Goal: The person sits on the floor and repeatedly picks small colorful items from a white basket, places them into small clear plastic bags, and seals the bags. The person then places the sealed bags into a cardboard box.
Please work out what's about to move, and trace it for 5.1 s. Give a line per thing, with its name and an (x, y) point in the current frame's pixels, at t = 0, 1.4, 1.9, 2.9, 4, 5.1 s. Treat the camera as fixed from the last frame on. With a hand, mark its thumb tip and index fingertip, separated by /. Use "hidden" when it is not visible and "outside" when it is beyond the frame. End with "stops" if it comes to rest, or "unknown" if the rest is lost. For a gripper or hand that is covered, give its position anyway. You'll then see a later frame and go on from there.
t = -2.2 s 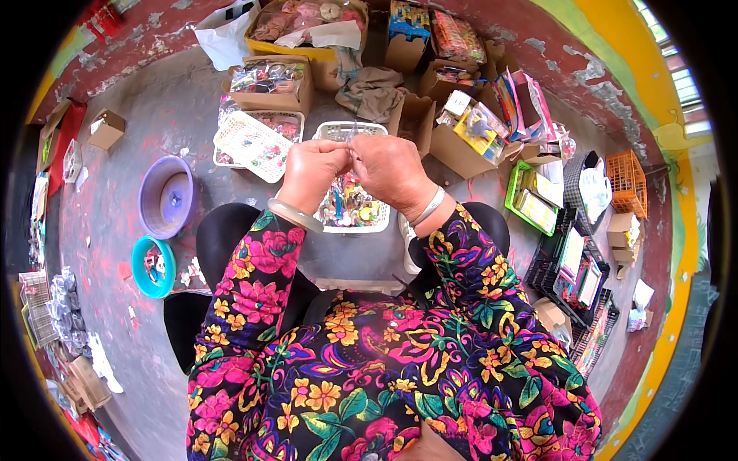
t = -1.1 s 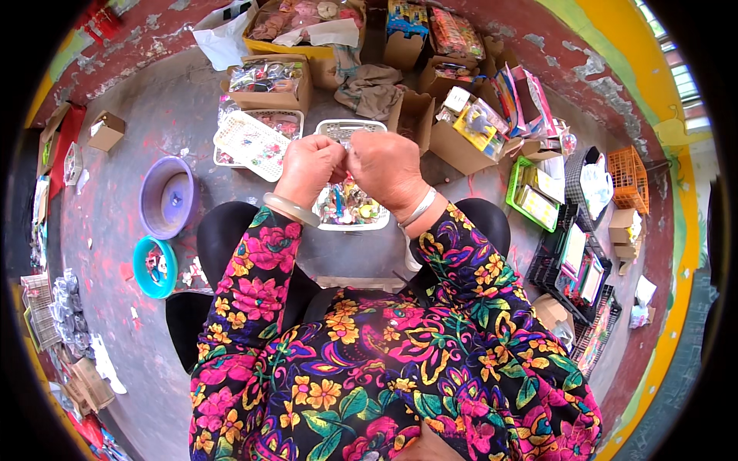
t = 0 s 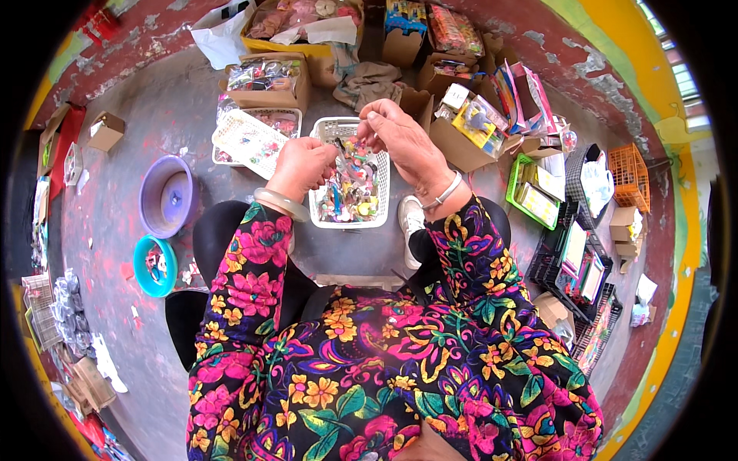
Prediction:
small clear plastic bag: (339, 150) (344, 157) (345, 155) (349, 154) (360, 152) (363, 152)
small pink trinket: hidden (346, 155) (347, 147) hidden (360, 150) hidden
left hand: (333, 151)/(330, 164) (339, 145)/(341, 154) (341, 150)/(343, 160) (341, 145)/(346, 157) (355, 148)/(354, 148) (354, 146)/(356, 142)
right hand: (368, 116)/(357, 123) (351, 153)/(352, 153) (359, 146)/(361, 145) (357, 145)/(357, 147) (371, 151)/(373, 152) (368, 150)/(367, 147)

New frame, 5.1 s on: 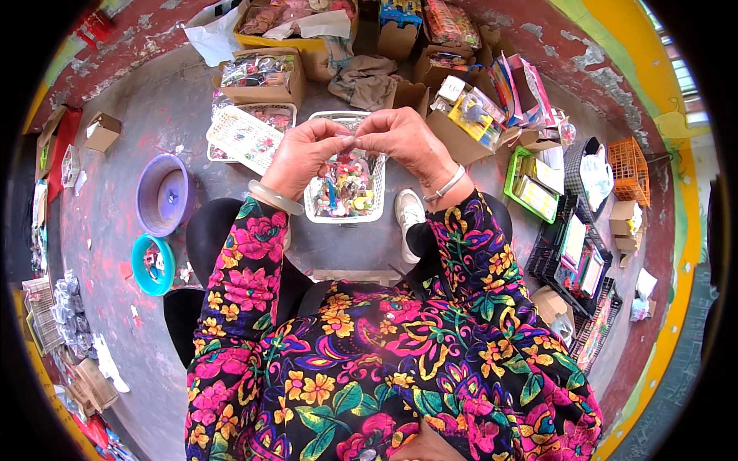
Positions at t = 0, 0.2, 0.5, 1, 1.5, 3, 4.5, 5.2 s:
small clear plastic bag: (354, 145) (350, 145) (348, 150) (345, 143) (347, 149) (236, 127) hidden hidden
left hand: (345, 140)/(347, 136) (344, 140)/(346, 138) (346, 143)/(346, 143) (337, 131)/(343, 133) (342, 138)/(342, 140) (234, 129)/(237, 128) (249, 113)/(256, 125) (330, 159)/(335, 172)
right hand: (359, 143)/(358, 140) (358, 145)/(358, 144) (362, 149)/(358, 148) (359, 136)/(356, 136) (353, 141)/(352, 140) (380, 105)/(368, 103) (515, 270)/(511, 268) (457, 251)/(456, 252)

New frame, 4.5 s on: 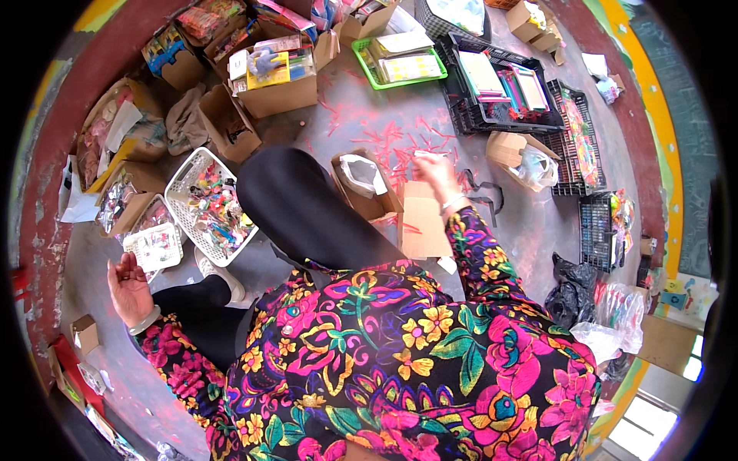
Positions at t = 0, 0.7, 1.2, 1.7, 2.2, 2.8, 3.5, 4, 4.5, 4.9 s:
small clear plastic bag: hidden hidden hidden hidden (352, 106) (137, 214) (140, 211) (134, 211) (146, 207) (152, 199)
small clear plastic bag: hidden hidden hidden hidden hidden (145, 211) (145, 208) (143, 203) (157, 193) (291, 95)
left hand: (112, 264)/(120, 267) (167, 243)/(178, 246) (175, 241)/(187, 244) (179, 235)/(190, 238) (173, 238)/(186, 242) (120, 221)/(125, 210) (129, 219)/(131, 213) (129, 214)/(132, 204) (139, 214)/(145, 200) (135, 215)/(143, 201)
right hand: (418, 160)/(413, 160) (365, 181)/(367, 181) (369, 181)/(372, 180) (366, 175)/(370, 172) (362, 110)/(364, 114) (137, 200)/(145, 200) (143, 198)/(148, 198) (138, 195)/(144, 195) (147, 178)/(152, 181) (300, 80)/(300, 86)

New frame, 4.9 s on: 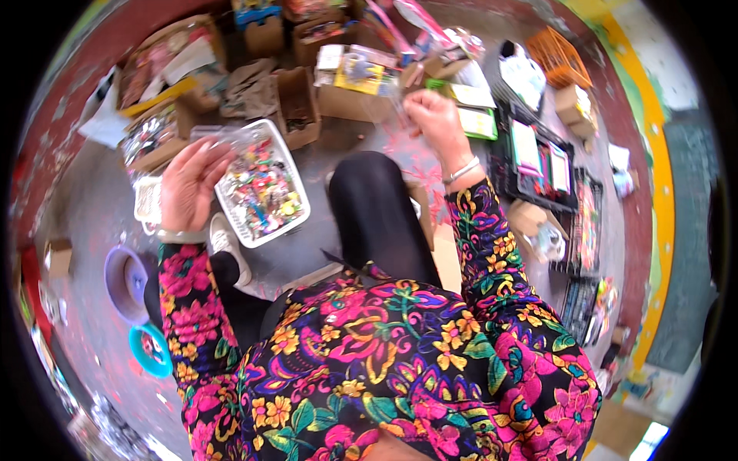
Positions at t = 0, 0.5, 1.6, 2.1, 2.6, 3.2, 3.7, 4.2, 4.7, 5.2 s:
small clear plastic bag: (225, 141) (221, 150) (231, 155) (241, 159) (238, 162) (227, 143) (229, 154) (228, 154) (228, 145) (225, 147)
small clear plastic bag: (392, 112) (402, 211) hidden hidden hidden hidden hidden hidden hidden hidden
left hand: (201, 146)/(212, 138) (205, 155)/(215, 147) (217, 155)/(225, 152) (220, 154)/(225, 150) (218, 151)/(222, 150) (223, 149)/(230, 144) (224, 154)/(231, 156) (224, 154)/(231, 157) (224, 147)/(229, 150) (219, 148)/(217, 153)
right hand: (406, 103)/(402, 108) (409, 208)/(411, 209) (367, 130)/(362, 133) (237, 144)/(237, 148) (235, 147)/(234, 150) (234, 145)/(233, 143) (233, 153)/(237, 152) (234, 155)/(240, 153) (232, 144)/(241, 143) (227, 144)/(232, 145)

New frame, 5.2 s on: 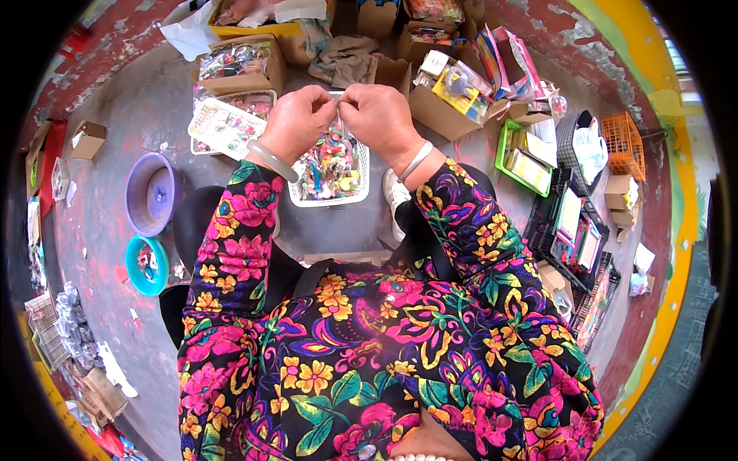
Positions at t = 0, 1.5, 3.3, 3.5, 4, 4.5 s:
small clear plastic bag: (338, 104) (276, 130) (327, 95) (330, 100) (339, 101) (337, 101)
left hand: (331, 102)/(325, 105) (262, 126)/(261, 134) (322, 97)/(326, 107) (321, 97)/(326, 108) (333, 100)/(335, 106) (313, 88)/(321, 89)
right hand: (344, 102)/(346, 105) (343, 143)/(348, 145) (334, 98)/(336, 99) (339, 97)/(340, 92) (348, 89)/(349, 94) (355, 82)/(353, 91)

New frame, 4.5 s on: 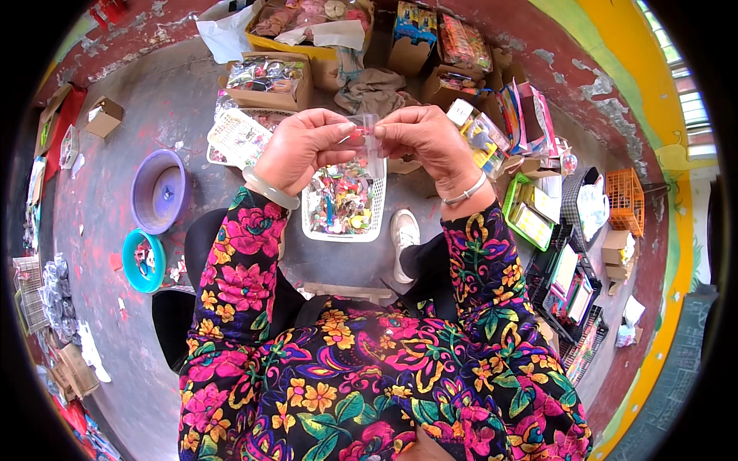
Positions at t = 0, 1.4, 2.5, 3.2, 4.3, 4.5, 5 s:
small clear plastic bag: (362, 138) (376, 151) (379, 154) (376, 159) (363, 144) stops
left hand: (343, 122)/(349, 125) (367, 154)/(372, 155) (363, 141)/(369, 140) (360, 145)/(365, 143) (358, 143)/(363, 125) stops
right hand: (382, 124)/(378, 132) (380, 147)/(384, 153) (384, 142)/(385, 149) (385, 151)/(382, 154) (388, 144)/(385, 142) (387, 143)/(383, 140) (385, 135)/(381, 136)

